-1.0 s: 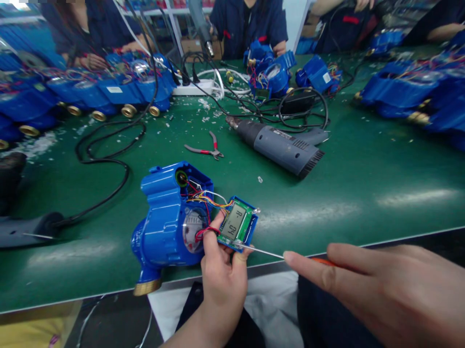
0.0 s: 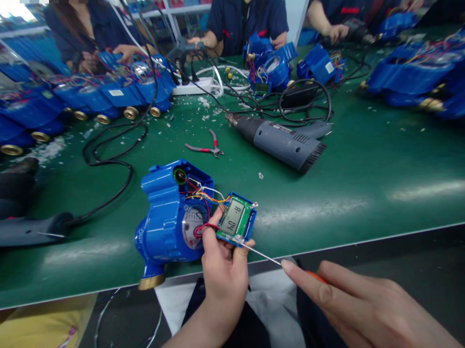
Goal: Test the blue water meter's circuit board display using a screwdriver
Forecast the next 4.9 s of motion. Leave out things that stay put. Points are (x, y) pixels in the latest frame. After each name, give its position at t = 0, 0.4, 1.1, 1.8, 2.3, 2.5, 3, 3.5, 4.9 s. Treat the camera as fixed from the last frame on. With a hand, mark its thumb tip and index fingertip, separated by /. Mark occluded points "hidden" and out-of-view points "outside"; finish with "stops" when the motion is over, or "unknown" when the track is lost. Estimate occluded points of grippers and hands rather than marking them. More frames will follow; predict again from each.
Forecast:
orange-handled screwdriver: (308, 275) (306, 276) (311, 274) (298, 281) (295, 278) (294, 277) (292, 274) (290, 272) (295, 270)
right hand: (337, 290)/(285, 267) (336, 286)/(288, 270) (340, 295)/(287, 266) (328, 312)/(281, 271) (318, 300)/(278, 273) (316, 301)/(278, 272) (315, 290)/(279, 272) (313, 287)/(277, 269) (323, 285)/(281, 267)

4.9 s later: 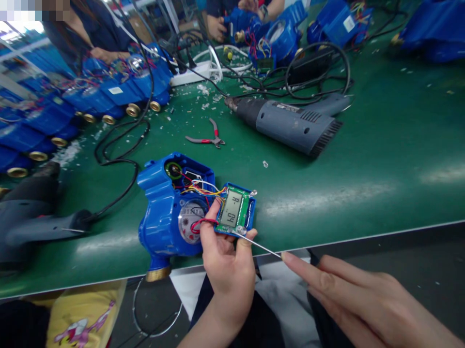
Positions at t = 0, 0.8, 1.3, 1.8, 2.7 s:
orange-handled screwdriver: (302, 266) (303, 271) (298, 268) (296, 267) (289, 254)
right hand: (335, 283)/(287, 263) (324, 287)/(280, 262) (317, 283)/(280, 261) (315, 283)/(279, 260) (311, 279)/(291, 248)

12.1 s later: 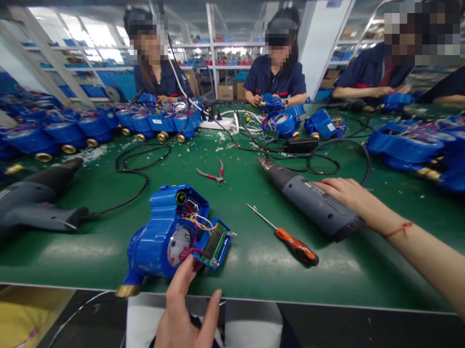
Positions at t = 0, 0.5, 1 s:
orange-handled screwdriver: (280, 233) (280, 233) (269, 229)
green circuit board with LCD in blue tray: (217, 245) (212, 232) (213, 223)
left hand: (210, 289)/(186, 259) (222, 270)/(200, 240) (220, 279)/(204, 240)
right hand: (329, 194)/(313, 187) (321, 274)/(297, 254) (268, 233)/(256, 219)

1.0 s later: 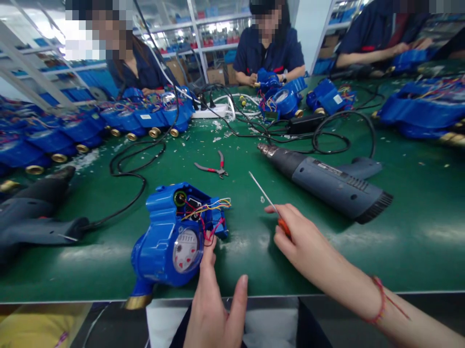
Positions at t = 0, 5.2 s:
green circuit board with LCD in blue tray: (219, 220) (218, 246)
left hand: (234, 277)/(211, 240) (232, 263)/(198, 235)

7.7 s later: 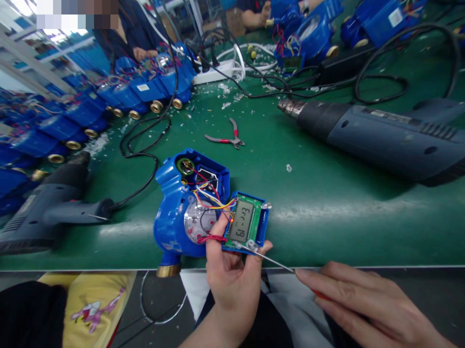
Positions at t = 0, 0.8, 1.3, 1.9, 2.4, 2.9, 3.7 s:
right hand: (329, 296)/(299, 277) (312, 293)/(287, 276) (317, 303)/(292, 275) (326, 300)/(295, 280) (334, 297)/(297, 281) (318, 301)/(296, 269) (339, 298)/(301, 282)

